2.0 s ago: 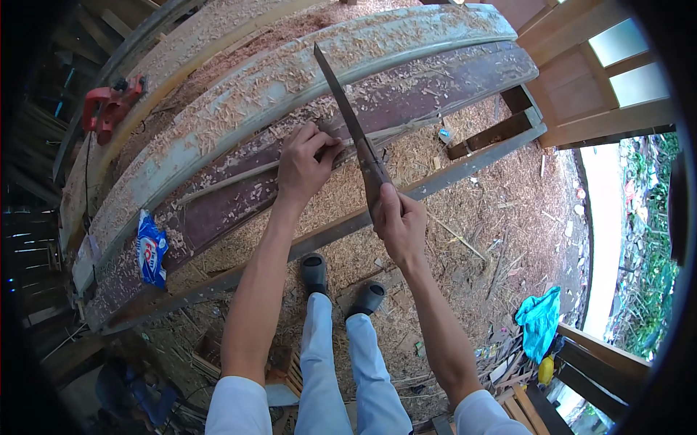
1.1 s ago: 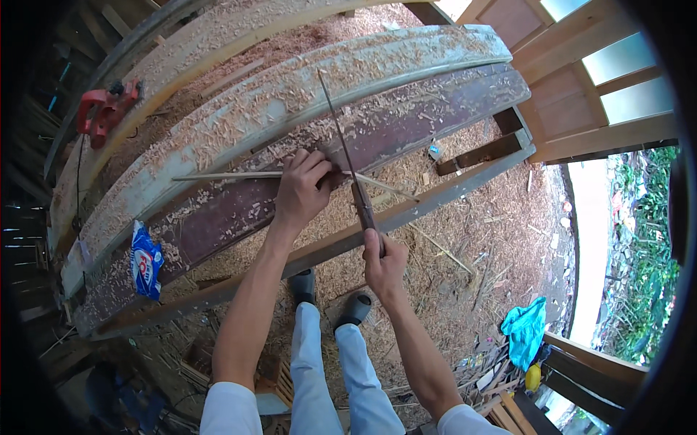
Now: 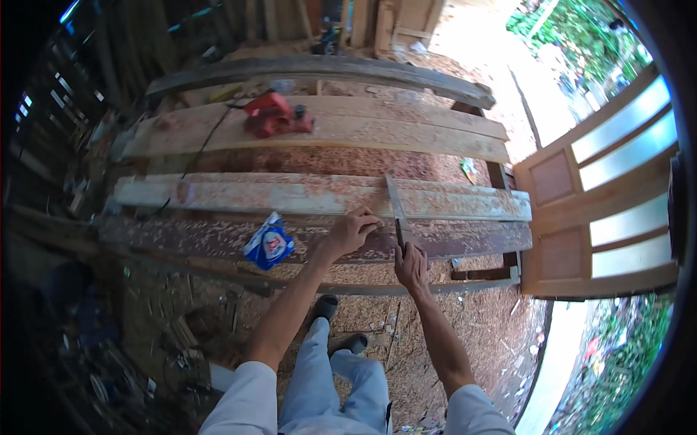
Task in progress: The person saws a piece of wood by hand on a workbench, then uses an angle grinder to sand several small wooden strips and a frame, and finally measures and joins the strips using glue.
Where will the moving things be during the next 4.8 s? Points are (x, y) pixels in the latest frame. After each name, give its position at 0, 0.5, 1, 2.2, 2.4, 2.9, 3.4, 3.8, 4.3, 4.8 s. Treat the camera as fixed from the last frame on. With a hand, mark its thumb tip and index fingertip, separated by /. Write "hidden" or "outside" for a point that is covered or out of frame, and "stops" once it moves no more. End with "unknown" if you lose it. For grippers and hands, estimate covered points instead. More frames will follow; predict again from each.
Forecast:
hand saw with wooden handle: (397, 215) (399, 232) (399, 232) hidden hidden hidden hidden hidden hidden hidden
thin wooden strip: (343, 221) (267, 284) (238, 422) outside outside (189, 427) (182, 404) (195, 420) outside outside
black angle grinder: hidden hidden (193, 390) (193, 390) (193, 390) (193, 390) (186, 359) (188, 384) (177, 420) outside
left hand: (376, 223)/(377, 218) (231, 263)/(236, 251) (240, 427)/(236, 419) outside outside (200, 428)/(202, 425) (207, 419)/(207, 417) (216, 423)/(216, 420) (198, 426)/(203, 429) (209, 429)/outside
right hand: (398, 245)/(406, 246) (338, 288)/(334, 274) (284, 404)/(287, 401) outside outside (191, 390)/(194, 389) (198, 368)/(196, 355) (187, 388)/(188, 384) (182, 424)/(181, 421) outside

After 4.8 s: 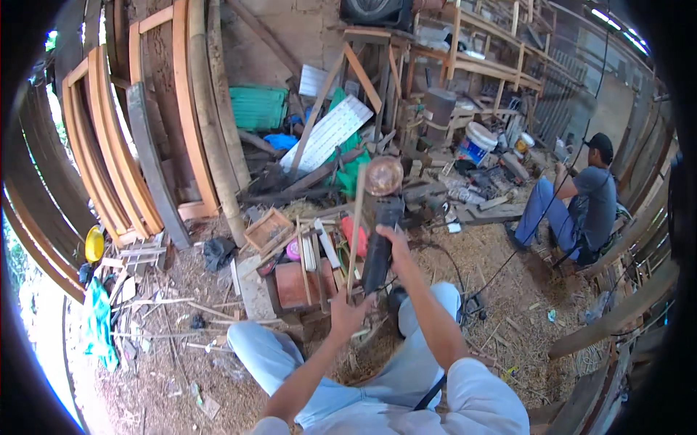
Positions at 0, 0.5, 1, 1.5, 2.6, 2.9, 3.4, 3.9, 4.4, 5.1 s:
thin wooden strip: (355, 234) (372, 214) (365, 216) (372, 217) (328, 216) (326, 219) (332, 221) (325, 225) (330, 214) (337, 219)
black angle grinder: (382, 226) (380, 225) (390, 226) (393, 229) (357, 241) (363, 235) (369, 227) (389, 209) (359, 240) (363, 240)
left hand: (374, 292)/(359, 281) (370, 271)/(354, 255) (379, 271)/(366, 257) (379, 269)/(368, 257) (313, 256)/(316, 254) (310, 257)/(310, 257) (311, 261)/(311, 260) (306, 266)/(308, 268) (313, 255)/(315, 254) (315, 257)/(314, 252)
right hand: (381, 228)/(379, 228) (377, 212)/(376, 214) (383, 216)/(386, 216) (386, 216)/(391, 216) (361, 260)/(370, 236) (364, 254)/(374, 233) (371, 246)/(382, 225) (387, 227)/(402, 211) (364, 260)/(372, 237) (367, 258)/(379, 236)

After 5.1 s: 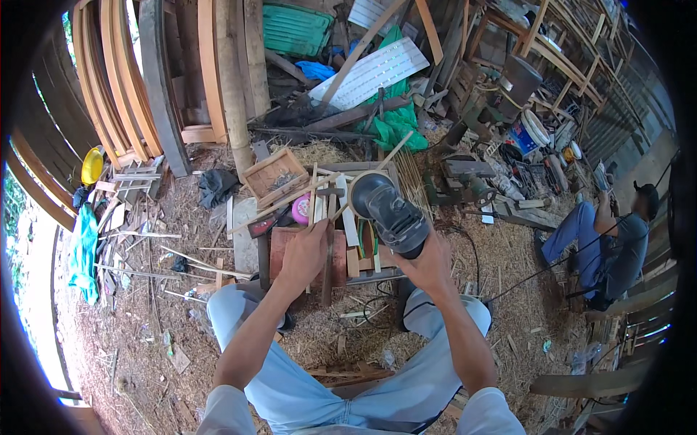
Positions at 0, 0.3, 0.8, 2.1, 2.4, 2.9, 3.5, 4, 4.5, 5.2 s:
thin wooden strip: (367, 182) (365, 182) (313, 170) (219, 271) (219, 277) (215, 277) (210, 276) (217, 270) (240, 260) (235, 268)
black angle grinder: (394, 217) (403, 212) (405, 216) (309, 271) (317, 268) (326, 257) (317, 266) (335, 262) (353, 252) (301, 266)
left hand: (326, 228)/(326, 220) (326, 228)/(325, 223) (292, 224)/(291, 220) (191, 270)/(193, 269) (190, 278)/(193, 276) (178, 281)/(180, 279) (183, 278)/(185, 274) (188, 272)/(181, 267) (242, 259)/(234, 256) (226, 265)/(229, 266)
right hand: (395, 247)/(418, 220) (397, 243)/(421, 218) (403, 246)/(418, 223) (298, 289)/(320, 238) (306, 288)/(324, 241) (315, 276)/(333, 237) (308, 285)/(320, 244) (326, 277)/(338, 238) (343, 267)/(354, 237) (294, 285)/(301, 244)

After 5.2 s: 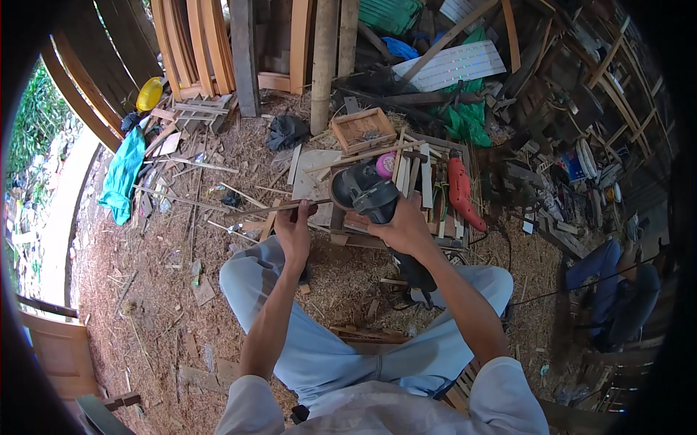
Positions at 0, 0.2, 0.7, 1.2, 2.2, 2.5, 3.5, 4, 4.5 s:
thin wooden strip: (310, 203) (311, 206) (314, 206) (319, 205) (359, 196) (354, 201) (331, 217) (330, 216) (340, 219)
black angle grinder: (381, 212) (385, 210) (400, 206) (406, 206) (465, 201) (457, 201) (370, 219) (395, 200) (385, 203)
left hand: (303, 198)/(304, 200) (303, 200)/(305, 202) (299, 203)/(302, 204) (298, 201)/(300, 203) (350, 202)/(352, 189) (331, 214)/(331, 197) (302, 236)/(305, 239) (304, 243)/(305, 243) (311, 249)/(312, 247)
right hand: (371, 228)/(385, 193) (376, 227)/(391, 194) (391, 223)/(409, 195) (397, 221)/(418, 196) (458, 194)/(461, 190) (450, 195)/(453, 190) (372, 238)/(379, 199) (394, 219)/(406, 190) (389, 221)/(400, 190)

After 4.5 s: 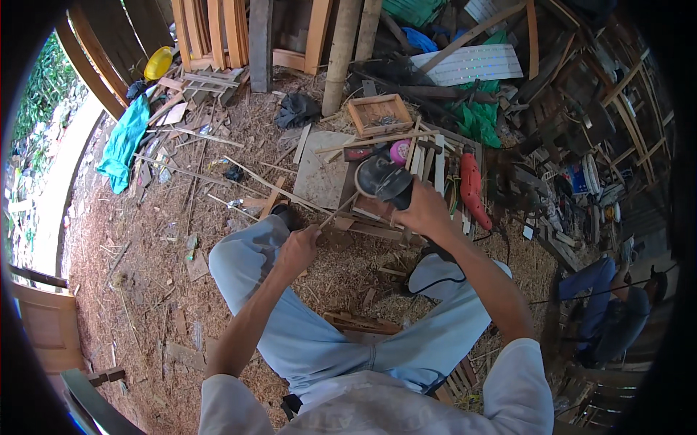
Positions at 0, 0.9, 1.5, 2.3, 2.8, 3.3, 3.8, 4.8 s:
thin wooden strip: (348, 201) (350, 196) (353, 192) (354, 198) (358, 196) stops
black angle grinder: (396, 189) (415, 177) (402, 180) (395, 200) (397, 193) (415, 180) (392, 198) (413, 175)
left hand: (315, 230)/(316, 228) (314, 231)/(316, 226) (316, 228)/(317, 226) (327, 223)/(328, 231) stops
right hand: (399, 209)/(413, 178) (414, 193)/(430, 167) (404, 200)/(417, 170) (404, 221)/(417, 188) (402, 214)/(417, 178) (417, 200)/(432, 170) (401, 220)/(412, 185) (416, 195)/(430, 167)

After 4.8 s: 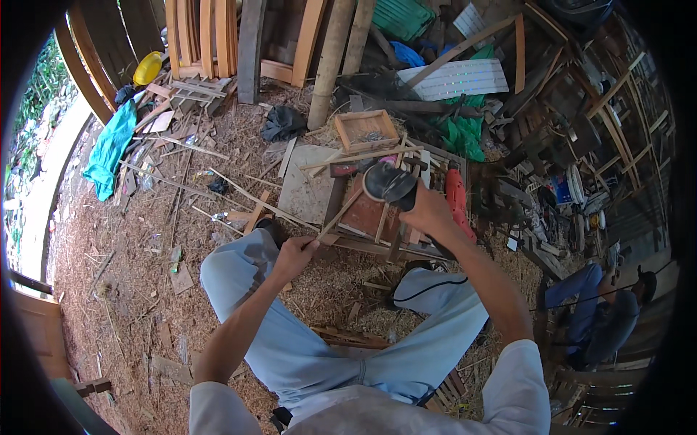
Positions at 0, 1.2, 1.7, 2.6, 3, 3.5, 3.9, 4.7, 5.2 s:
thin wooden strip: (345, 208) (343, 208) (348, 121) (342, 125) (351, 148) (315, 160) (315, 205) (349, 215) (340, 199)
black angle grinder: (400, 191) (437, 179) (455, 204) (444, 208) (440, 210) (435, 202) (396, 203) (424, 201) (425, 203)
left hand: (316, 239)/(315, 241) (313, 239)/(315, 242) (351, 163)/(351, 148) (348, 138)/(344, 132) (360, 112)/(351, 111) (297, 150)/(289, 145) (294, 216)/(298, 214) (342, 246)/(350, 208) (329, 225)/(330, 218)
right hand: (402, 211)/(416, 184) (429, 189)/(445, 168) (451, 200)/(457, 194) (436, 207)/(446, 193) (431, 210)/(441, 196) (424, 210)/(434, 195) (389, 212)/(403, 192) (413, 209)/(425, 191) (414, 212)/(426, 196)

